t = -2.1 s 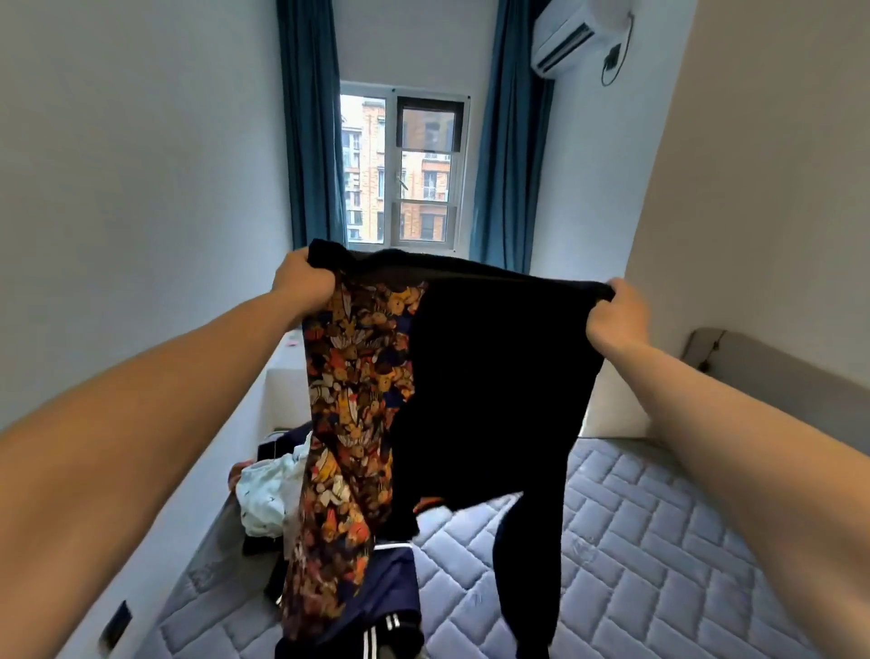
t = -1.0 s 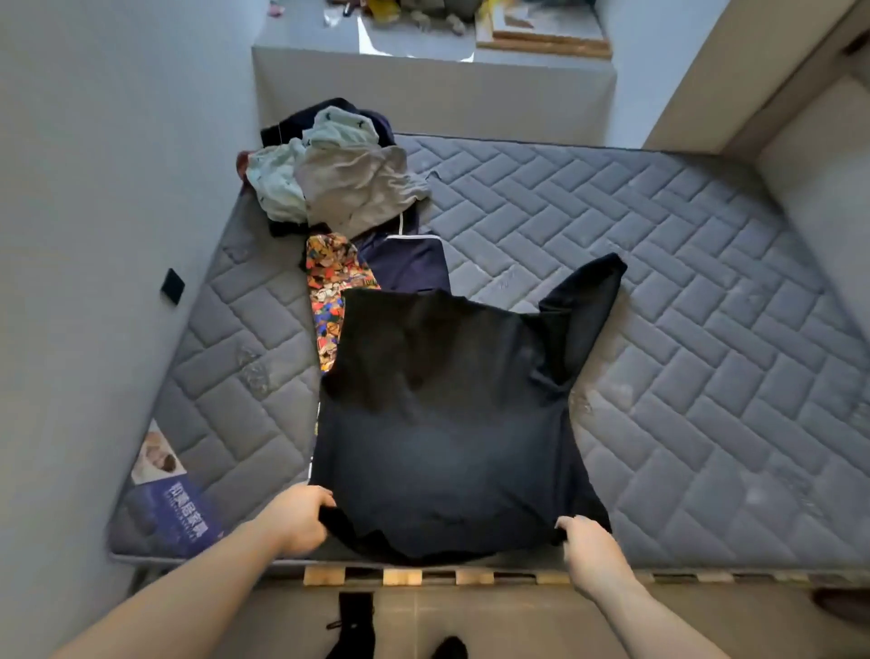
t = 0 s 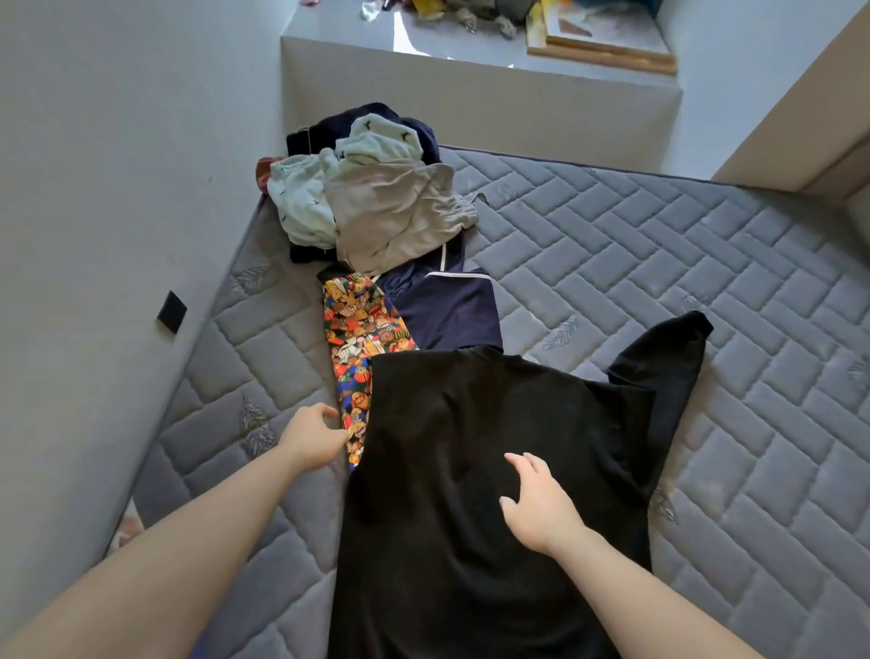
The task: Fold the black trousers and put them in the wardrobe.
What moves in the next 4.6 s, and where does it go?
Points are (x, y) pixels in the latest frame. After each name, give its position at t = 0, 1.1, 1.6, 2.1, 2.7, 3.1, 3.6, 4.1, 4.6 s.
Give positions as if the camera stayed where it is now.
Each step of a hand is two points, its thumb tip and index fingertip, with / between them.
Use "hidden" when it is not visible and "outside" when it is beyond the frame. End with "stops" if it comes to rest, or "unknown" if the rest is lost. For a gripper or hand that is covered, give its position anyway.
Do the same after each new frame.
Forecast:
black sweatshirt with colorful bear-print sleeve: (487, 510) (493, 460) (524, 501) (520, 495) (508, 506) (516, 486) (486, 488) (476, 492) (487, 513)
left hand: (346, 434)/(334, 413) (397, 313)/(393, 296) (478, 462)/(486, 457) (533, 453)/(510, 399) (528, 453)/(510, 397) (507, 420)/(503, 396) (452, 411)/(417, 389) (404, 411)/(382, 406) (367, 609)/(360, 586)
right hand: (506, 497)/(509, 453) (493, 469)/(500, 434) (634, 494)/(640, 463) (662, 414)/(692, 415) (648, 381)/(658, 365) (576, 377)/(575, 333) (512, 492)/(492, 454) (534, 482)/(533, 444) (482, 568)/(480, 521)

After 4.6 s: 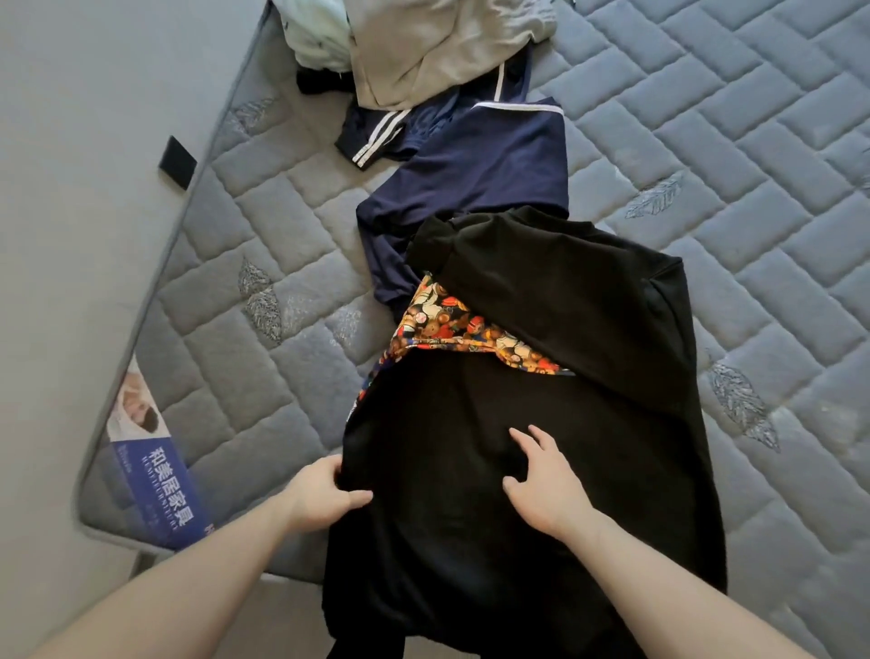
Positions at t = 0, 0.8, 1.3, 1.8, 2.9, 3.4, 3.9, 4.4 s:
black sweatshirt with colorful bear-print sleeve: (523, 414) (581, 442) (595, 441) (626, 464) (594, 427) (587, 395) (527, 428) (524, 420)
left hand: (367, 499)/(364, 474) (543, 600)/(533, 498) (587, 608)/(575, 515) (593, 404)/(569, 375) (577, 342)/(574, 296) (544, 330)/(559, 317) (485, 289)/(482, 302) (490, 298)/(474, 302)
right hand: (508, 475)/(512, 423) (692, 565)/(704, 523) (703, 583)/(712, 561) (709, 545)/(716, 532) (678, 354)/(689, 348) (658, 347)/(657, 292) (480, 363)/(489, 317) (567, 556)/(576, 541)

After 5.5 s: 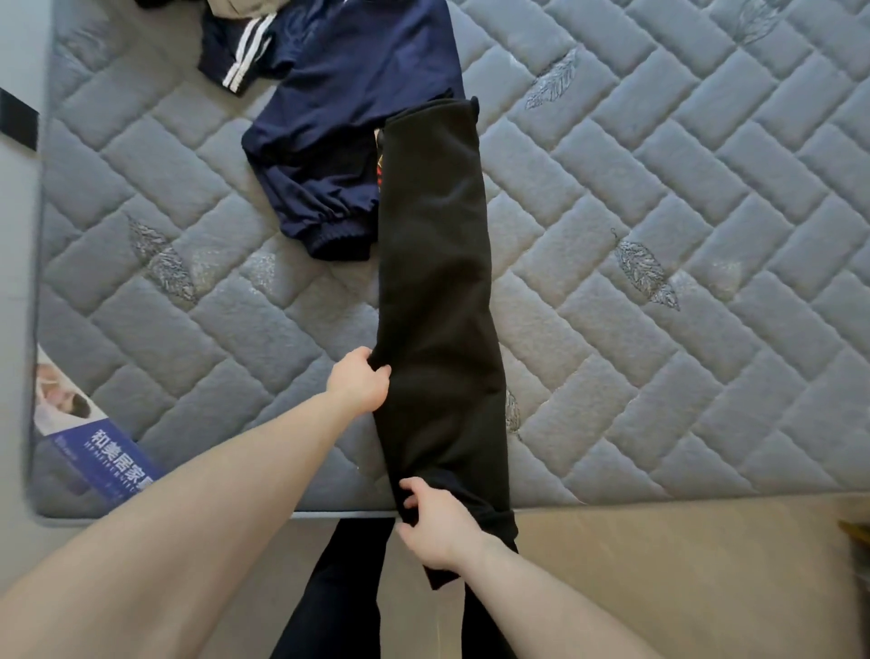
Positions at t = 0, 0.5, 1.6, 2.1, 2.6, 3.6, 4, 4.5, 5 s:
black sweatshirt with colorful bear-print sleeve: (438, 333) (442, 339) (448, 270) (447, 263) (448, 261) (453, 340) (451, 349) (446, 352) (478, 351)
left hand: (385, 363)/(375, 358) (429, 471)/(404, 450) (400, 274)/(405, 281) (434, 194)/(377, 166) (445, 169)/(430, 152) (419, 404)/(444, 397) (457, 324)/(381, 286) (451, 343)/(409, 308) (480, 324)/(427, 297)
right hand: (398, 522)/(399, 482) (474, 511)/(497, 497) (500, 302)/(501, 290) (449, 281)/(474, 277) (435, 276)/(461, 277) (480, 338)/(497, 304) (476, 342)/(504, 314) (479, 347)/(491, 331) (522, 332)/(527, 341)

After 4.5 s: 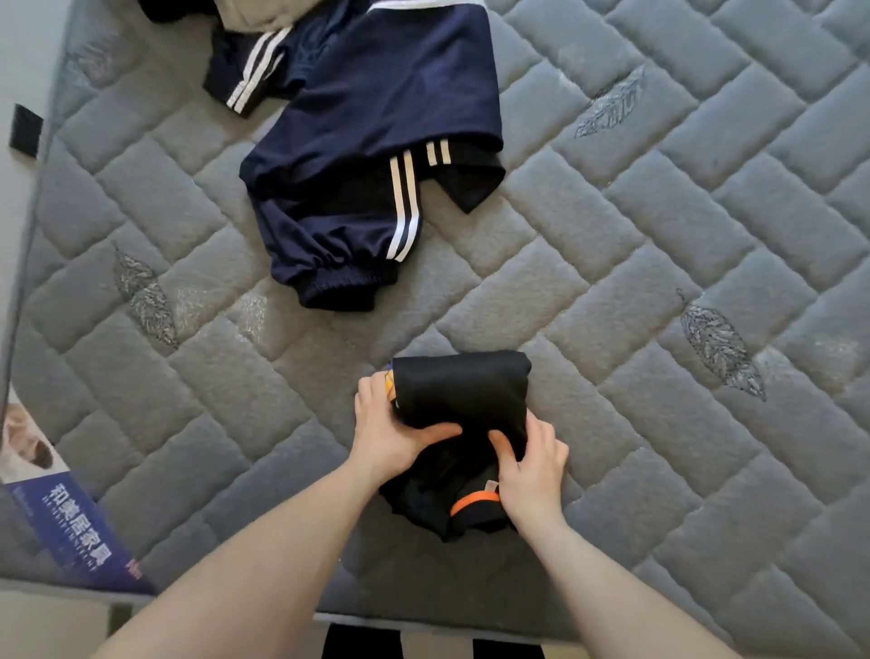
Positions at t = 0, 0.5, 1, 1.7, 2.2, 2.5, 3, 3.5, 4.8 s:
black sweatshirt with colorful bear-print sleeve: (455, 435) (488, 496) hidden hidden hidden hidden hidden hidden hidden
left hand: (460, 430)/(414, 376) (486, 463)/(426, 388) unknown
right hand: (497, 431)/(514, 408) (549, 465)/(556, 469) unknown

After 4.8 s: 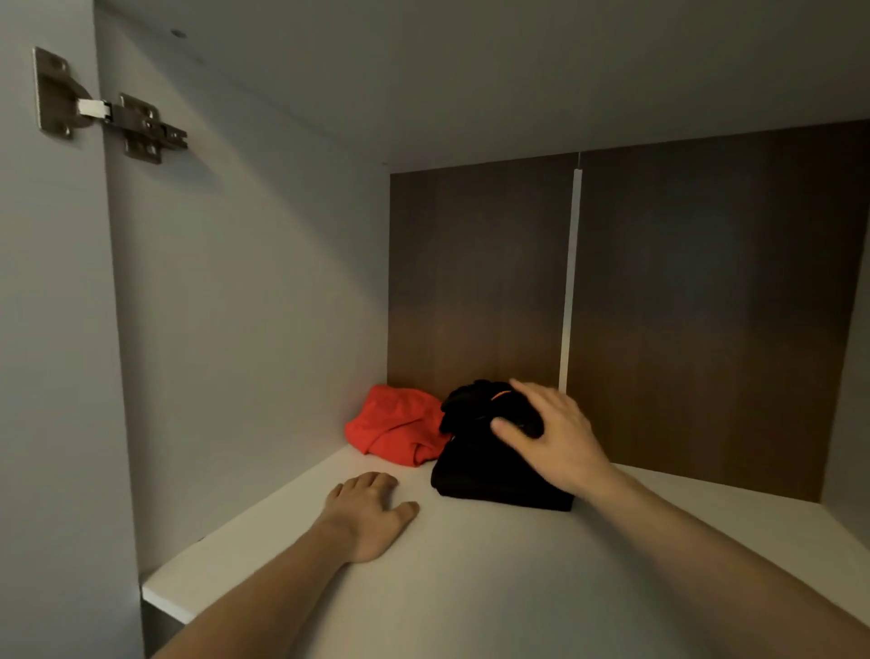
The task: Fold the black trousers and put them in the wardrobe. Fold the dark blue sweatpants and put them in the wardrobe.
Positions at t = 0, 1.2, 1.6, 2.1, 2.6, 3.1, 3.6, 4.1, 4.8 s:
black sweatshirt with colorful bear-print sleeve: (496, 446) (483, 435) (460, 487) hidden hidden hidden hidden hidden hidden
left hand: (414, 499)/(395, 476) (389, 508)/(386, 477) outside/(163, 576) unknown
right hand: (497, 417)/(511, 375) (459, 479)/(476, 413) (251, 574)/(265, 495) unknown

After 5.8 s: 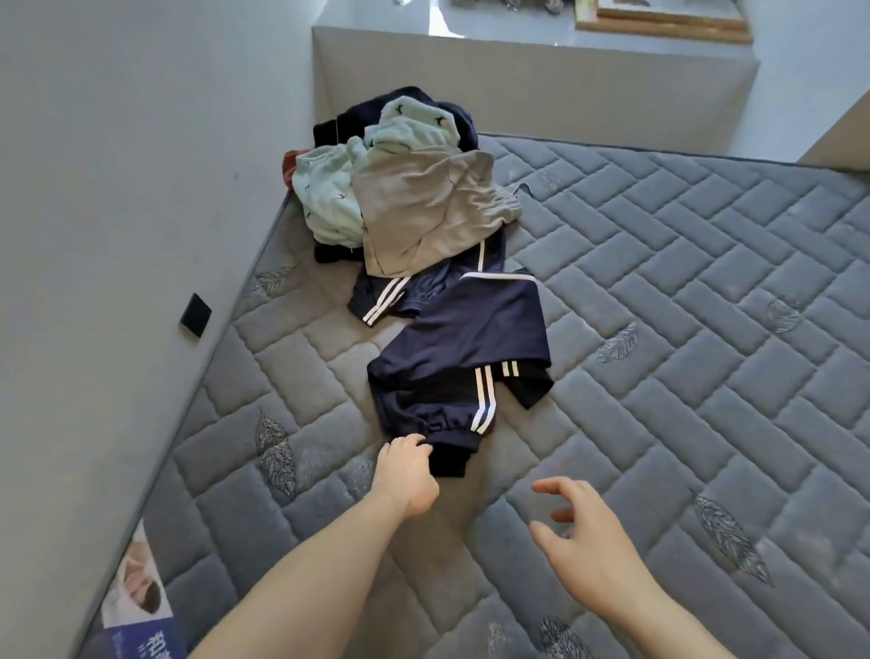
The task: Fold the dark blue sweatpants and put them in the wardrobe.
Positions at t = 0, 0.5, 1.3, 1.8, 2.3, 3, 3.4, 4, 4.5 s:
dark blue sweatpants with white side stripes: (459, 364) (466, 437) outside outside (369, 633) outside (443, 494) hidden outside
left hand: (428, 470)/(431, 447) (441, 546)/(450, 523) outside unknown
right hand: (531, 516)/(532, 485) (499, 633)/(562, 458) unknown

